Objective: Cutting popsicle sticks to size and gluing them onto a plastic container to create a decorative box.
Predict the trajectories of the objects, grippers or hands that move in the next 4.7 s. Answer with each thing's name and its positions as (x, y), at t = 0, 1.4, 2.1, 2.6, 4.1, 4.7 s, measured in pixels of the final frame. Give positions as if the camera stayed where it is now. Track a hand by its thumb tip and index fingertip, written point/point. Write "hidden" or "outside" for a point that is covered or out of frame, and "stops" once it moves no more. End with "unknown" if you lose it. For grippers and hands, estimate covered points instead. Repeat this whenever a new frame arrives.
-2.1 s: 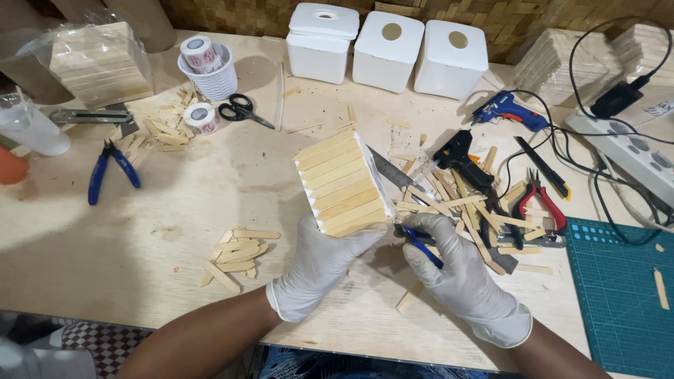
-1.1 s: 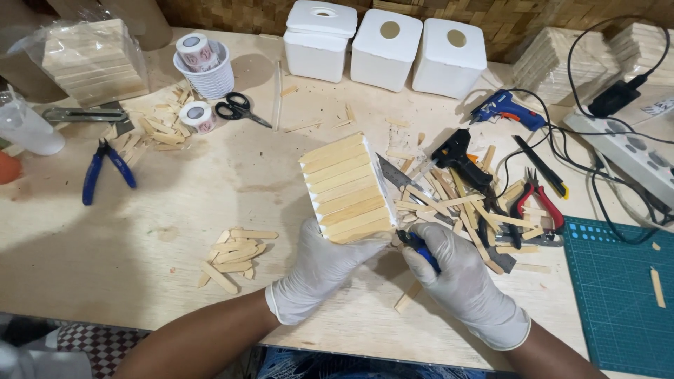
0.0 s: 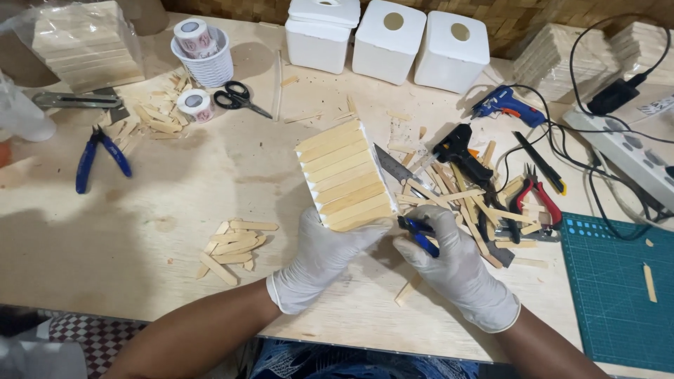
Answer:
white plastic container clad in popsicle sticks: (345, 176) (348, 176) (362, 188) (367, 192) (338, 168) (338, 168)
blue-handled flush cutters: (418, 233) (419, 234) (442, 239) (442, 245) (435, 214) (417, 216)
left hand: (395, 231)/(362, 182) (396, 230)/(368, 185) (405, 248)/(380, 201) (403, 250)/(381, 203) (389, 214)/(356, 175) (384, 213)/(370, 182)
right hand: (396, 238)/(415, 212) (406, 234)/(422, 228) (410, 234)/(414, 222) (412, 238)/(418, 234) (429, 209)/(402, 219) (440, 229)/(396, 223)

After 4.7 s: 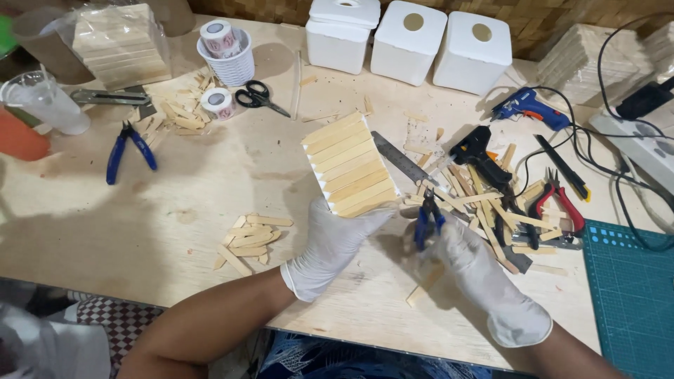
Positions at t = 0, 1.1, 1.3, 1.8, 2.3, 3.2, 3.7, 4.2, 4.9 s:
white plastic container clad in popsicle sticks: (350, 165) (358, 169) (359, 170) (359, 170) (358, 170) (352, 150) (386, 185) (402, 206) (348, 172)
blue-handled flush cutters: (428, 216) (427, 228) (427, 229) (428, 229) (429, 228) (447, 197) (488, 189) (471, 216) (489, 179)
left hand: (394, 211)/(381, 180) (399, 219)/(388, 188) (399, 220)/(388, 190) (399, 221)/(391, 190) (403, 226)/(376, 178) (399, 201)/(374, 150) (390, 229)/(403, 181) (408, 247)/(423, 224) (377, 189)/(369, 172)
right hand: (450, 229)/(406, 222) (420, 237)/(424, 210) (421, 238)/(422, 213) (423, 237)/(424, 213) (417, 235)/(429, 219) (458, 194)/(429, 203) (481, 167)/(470, 170) (428, 232)/(448, 201) (479, 189)/(481, 184)

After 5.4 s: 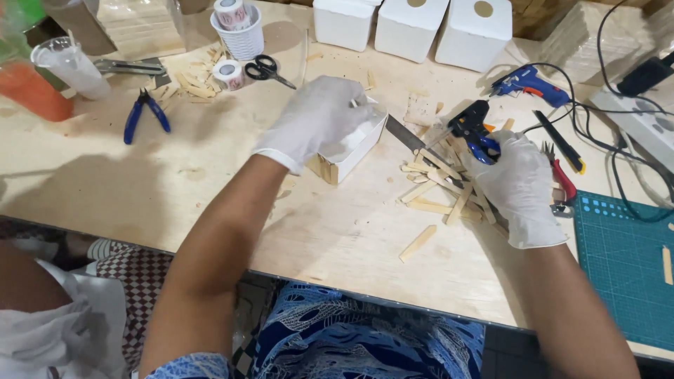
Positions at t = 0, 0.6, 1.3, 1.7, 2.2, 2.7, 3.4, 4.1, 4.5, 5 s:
white plastic container clad in popsicle sticks: (345, 139) (340, 124) (340, 124) (332, 121) (339, 97) (360, 124) (369, 127) (373, 129) (373, 129) (361, 119)
blue-handled flush cutters: (481, 147) (467, 149) stops
wooden popsicle stick with pointed end: (417, 242) (417, 242) (416, 228) (423, 172) (420, 172) (374, 157) (375, 166) stops
left hand: (366, 108)/(363, 110) (328, 99)/(329, 108) (332, 113)/(329, 105) (349, 169)/(332, 164) (334, 111)/(338, 121) (339, 120)/(359, 121) (360, 147)/(373, 128) (360, 150)/(370, 119) (361, 148)/(373, 121) (363, 160)/(369, 146)
right hand: (468, 157)/(488, 141) (453, 156)/(485, 143) (413, 230)/(395, 213) (424, 188)/(416, 166) (430, 161)/(435, 148) (387, 156)/(394, 150) (381, 165)/(395, 161) (398, 167)/(400, 164) (394, 167)/(398, 163) (386, 170)/(391, 165)

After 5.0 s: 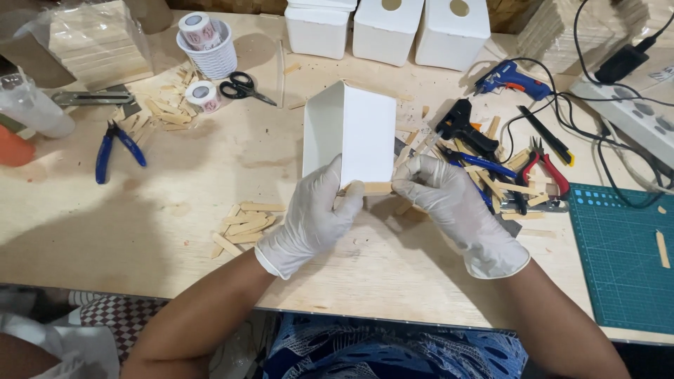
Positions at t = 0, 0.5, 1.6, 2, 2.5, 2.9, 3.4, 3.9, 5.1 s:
white plastic container clad in popsicle sticks: (351, 139) (328, 137) (297, 143) stops
wooden popsicle stick with pointed end: (371, 188) (432, 179) (421, 192) (410, 182) (411, 173) (403, 172) (400, 172) (395, 176) (394, 176)
black hot glue gun: (463, 126) (463, 126) (463, 126) (463, 126) (458, 121) (526, 65) (473, 137) (449, 163) (447, 164)
left hand: (360, 185)/(363, 168) (360, 196)/(342, 176) (399, 187)/(410, 200) (383, 180)/(386, 195) (381, 176)/(382, 189) (380, 176)/(381, 191) (378, 172)/(383, 184) (381, 174)/(377, 187) (381, 174)/(380, 190)
right hand: (384, 192)/(389, 186) (425, 152)/(426, 151) (446, 203)/(452, 200) (424, 198)/(433, 161) (462, 141)/(480, 120) (522, 94)/(543, 62) (476, 152)/(472, 146) (447, 177)/(452, 175) (444, 182)/(455, 186)

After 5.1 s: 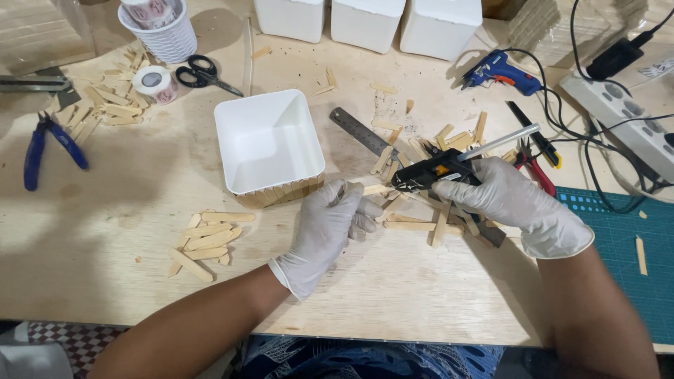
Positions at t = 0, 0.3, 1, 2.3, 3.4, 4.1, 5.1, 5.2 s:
wooden popsicle stick with pointed end: (378, 188) (377, 188) (378, 188) (377, 187) (385, 184) (379, 181) (372, 177) (371, 179)
black hot glue gun: (436, 172) (435, 170) (434, 171) (433, 172) (447, 143) (452, 145) (451, 168) (446, 169)
left hand: (364, 186)/(363, 203) (362, 184)/(360, 200) (361, 186)/(362, 200) (359, 186)/(361, 199) (354, 182)/(357, 196) (355, 185)/(353, 201) (349, 179)/(349, 198) (352, 181)/(346, 201)
right hand: (432, 193)/(444, 197) (432, 196)/(446, 200) (438, 194)/(449, 198) (422, 189)/(438, 199) (452, 165)/(446, 177) (585, 138)/(438, 142) (531, 158)/(549, 159) (593, 132)/(488, 161)

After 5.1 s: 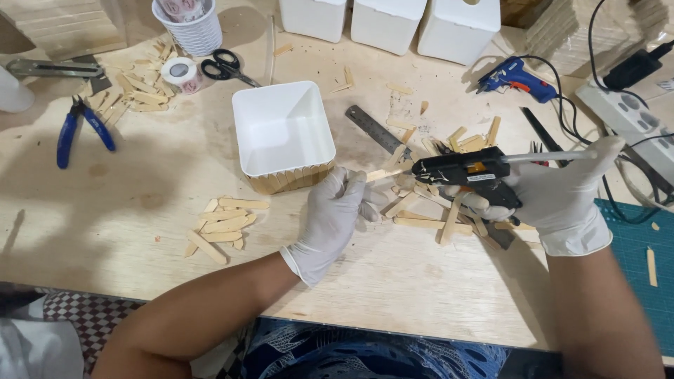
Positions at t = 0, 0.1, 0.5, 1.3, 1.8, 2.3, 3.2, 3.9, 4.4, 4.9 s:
wooden popsicle stick with pointed end: (385, 173) (385, 175) (384, 183) (386, 184) (387, 185) (391, 174) (388, 164) (394, 172) (394, 175) (403, 179)
black hot glue gun: (463, 169) (459, 171) (447, 175) (445, 177) (449, 183) (508, 120) (441, 96) (444, 108) stops
right hand: (544, 163)/(562, 165) (608, 139)/(501, 165) (579, 137)/(454, 159) (572, 155)/(453, 207) (572, 162)/(456, 216) (485, 192)/(502, 109) (442, 119)/(461, 90) (397, 191)/(410, 185) (444, 172)/(448, 171) (419, 191)/(426, 187)

